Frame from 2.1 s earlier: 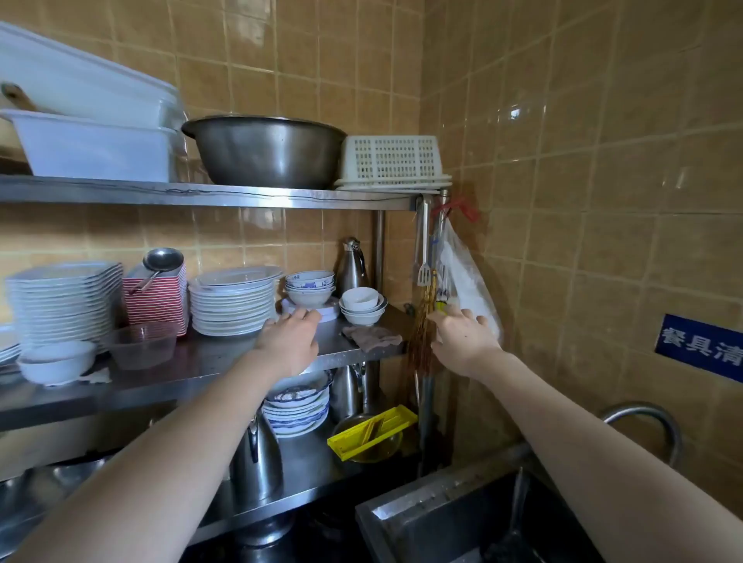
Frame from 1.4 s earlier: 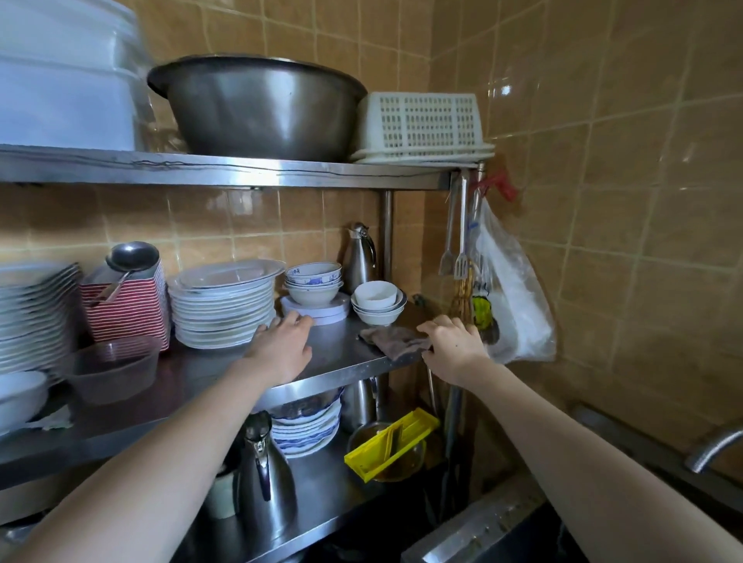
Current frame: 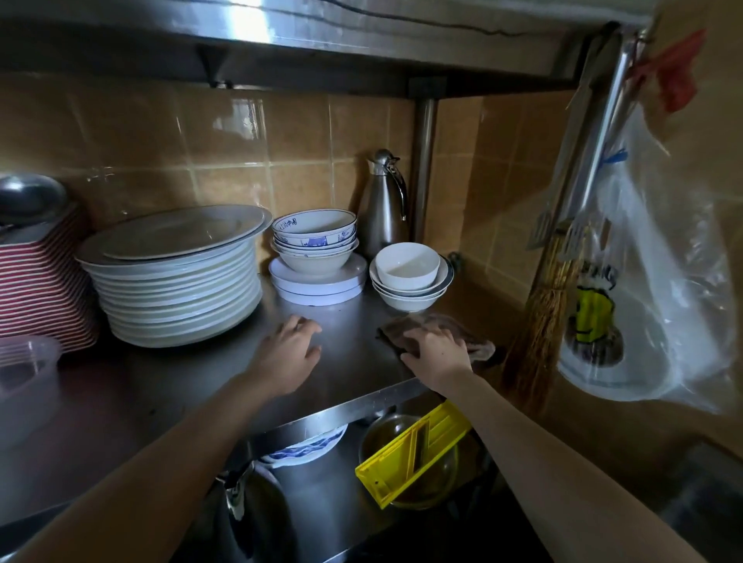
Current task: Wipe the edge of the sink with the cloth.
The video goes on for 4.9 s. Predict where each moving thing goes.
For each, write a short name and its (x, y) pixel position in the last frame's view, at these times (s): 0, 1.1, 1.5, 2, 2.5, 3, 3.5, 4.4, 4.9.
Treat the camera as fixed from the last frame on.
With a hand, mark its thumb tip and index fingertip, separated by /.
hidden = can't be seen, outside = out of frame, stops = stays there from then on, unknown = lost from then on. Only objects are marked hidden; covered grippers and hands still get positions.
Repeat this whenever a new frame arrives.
brown cleaning cloth: (432, 333) (433, 375) (484, 517) outside outside outside outside outside outside
left hand: (318, 342)/(319, 325) (307, 375)/(308, 355) (311, 475)/(317, 445) outside outside outside outside outside outside
right hand: (403, 353)/(403, 333) (453, 381)/(422, 368) (495, 488)/(461, 463) outside outside outside outside outside outside

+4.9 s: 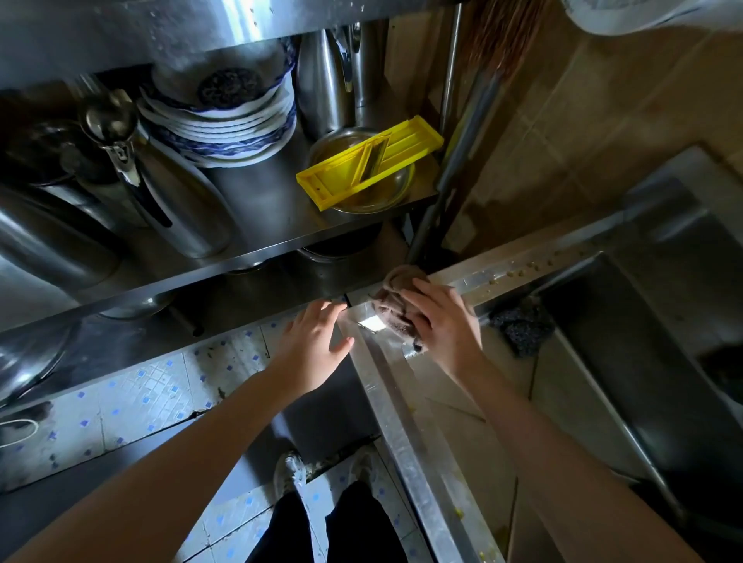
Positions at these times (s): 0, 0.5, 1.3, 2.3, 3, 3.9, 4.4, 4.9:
brown cleaning cloth: (398, 302) (495, 266) (500, 262) (570, 228) (626, 242) (649, 269) (677, 305) (623, 242)
left hand: (350, 339)/(341, 306) (382, 323)/(376, 289) (444, 290)/(437, 264) (512, 252)/(509, 239) (551, 250)/(570, 233) (558, 247)/(577, 228) (558, 246)/(571, 226) (539, 231)/(546, 215)
right hand: (416, 318)/(408, 292) (511, 268)/(508, 241) (503, 274)/(507, 246) (570, 249)/(578, 221) (631, 262)/(638, 240) (645, 297)/(648, 268) (683, 344)/(706, 319) (629, 267)/(643, 240)

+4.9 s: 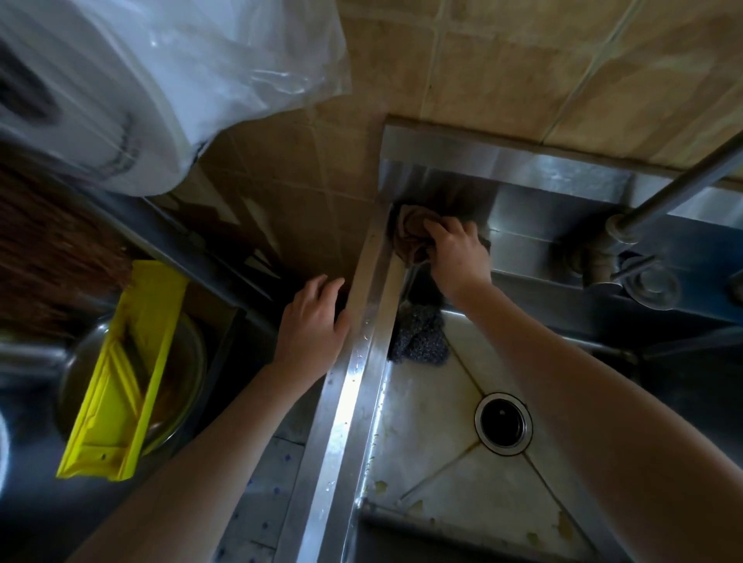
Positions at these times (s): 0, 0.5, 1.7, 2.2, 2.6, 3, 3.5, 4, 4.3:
brown cleaning cloth: (418, 233) (385, 262) (362, 359) (331, 511) (324, 545) outside outside outside outside
left hand: (347, 307)/(339, 280) (333, 349)/(325, 320) (316, 495)/(291, 449) outside/(262, 540) outside/(246, 557) outside/(261, 548) outside/(286, 558) outside/(291, 557) outside/(297, 562)
right hand: (442, 252)/(429, 218) (405, 272)/(388, 245) (389, 366)/(361, 338) (372, 525)/(339, 513) (372, 538)/(330, 535) outside outside outside outside

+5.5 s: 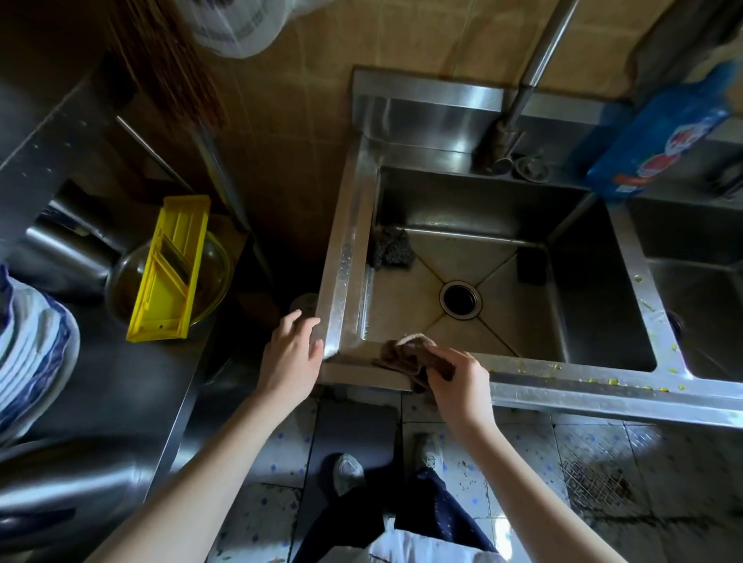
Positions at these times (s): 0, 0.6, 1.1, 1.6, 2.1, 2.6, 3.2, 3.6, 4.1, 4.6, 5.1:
brown cleaning cloth: (412, 359) (403, 349) (478, 354) (391, 340) (514, 357) (521, 357) (625, 372) (648, 374) (672, 376) (642, 375) (643, 350)
left hand: (318, 339)/(315, 319) (357, 354)/(356, 331) (361, 354)/(357, 331) (340, 363)/(339, 337) (406, 368)/(396, 340) (460, 386)/(441, 338) (524, 389)/(498, 341) (568, 385)/(539, 342) (597, 387)/(565, 356) (591, 378)/(560, 350) (609, 352)/(575, 334)
right hand: (436, 371)/(429, 342) (416, 377)/(412, 354) (490, 374)/(483, 355) (402, 370)/(390, 352) (526, 381)/(521, 362) (527, 387)/(518, 362) (641, 403)/(634, 382) (668, 408)/(655, 386) (706, 407)/(691, 388) (668, 398)/(655, 385) (673, 367)/(662, 351)

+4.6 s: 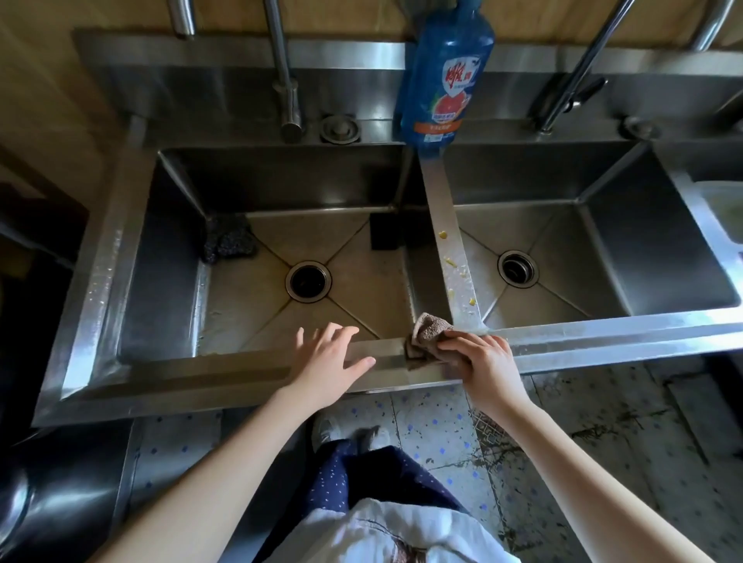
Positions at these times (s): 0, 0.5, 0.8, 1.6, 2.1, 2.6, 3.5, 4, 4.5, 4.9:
brown cleaning cloth: (431, 339) (440, 311) (437, 284) (419, 208) (414, 168) (424, 225) (416, 171) (421, 210) (414, 164) (424, 210)
left hand: (373, 354)/(356, 328) (399, 322)/(375, 306) (410, 324)/(380, 323) (391, 318)/(368, 317) (383, 318)/(362, 317) (388, 317)/(365, 315) (461, 282)/(426, 266) (462, 274)/(434, 259) (464, 252)/(436, 241) (448, 287)/(420, 275)
right hand: (454, 358)/(440, 348) (472, 322)/(454, 310) (469, 283)/(449, 279) (450, 205)/(435, 201) (443, 163)/(422, 156) (450, 229)/(435, 225) (442, 175)/(424, 167) (447, 212)/(431, 206) (436, 162)/(420, 153) (452, 214)/(433, 205)

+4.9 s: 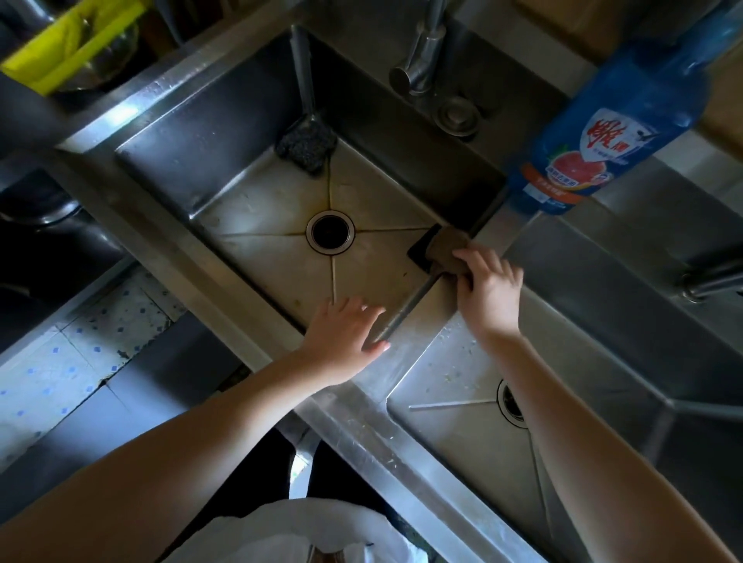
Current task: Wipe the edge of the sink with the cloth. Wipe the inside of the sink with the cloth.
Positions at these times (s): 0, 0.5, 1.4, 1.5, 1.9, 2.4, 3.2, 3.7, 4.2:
brown cleaning cloth: (448, 251) (397, 321) (343, 365) (335, 364) (339, 362) (318, 343) (204, 236) (168, 200) (161, 192)
left hand: (390, 338)/(382, 303) (350, 386)/(341, 362) (235, 349)/(252, 314) (223, 345)/(241, 310) (229, 333)/(244, 285) (224, 308)/(235, 255) (135, 193)/(157, 158) (118, 164)/(137, 132) (148, 163)/(168, 139)
right hand: (471, 279)/(462, 255) (412, 360)/(407, 331) (333, 400)/(344, 367) (322, 396)/(336, 363) (327, 388)/(349, 362) (305, 365)/(329, 340) (190, 259)/(214, 236) (154, 221)/(179, 199) (157, 216)/(175, 193)

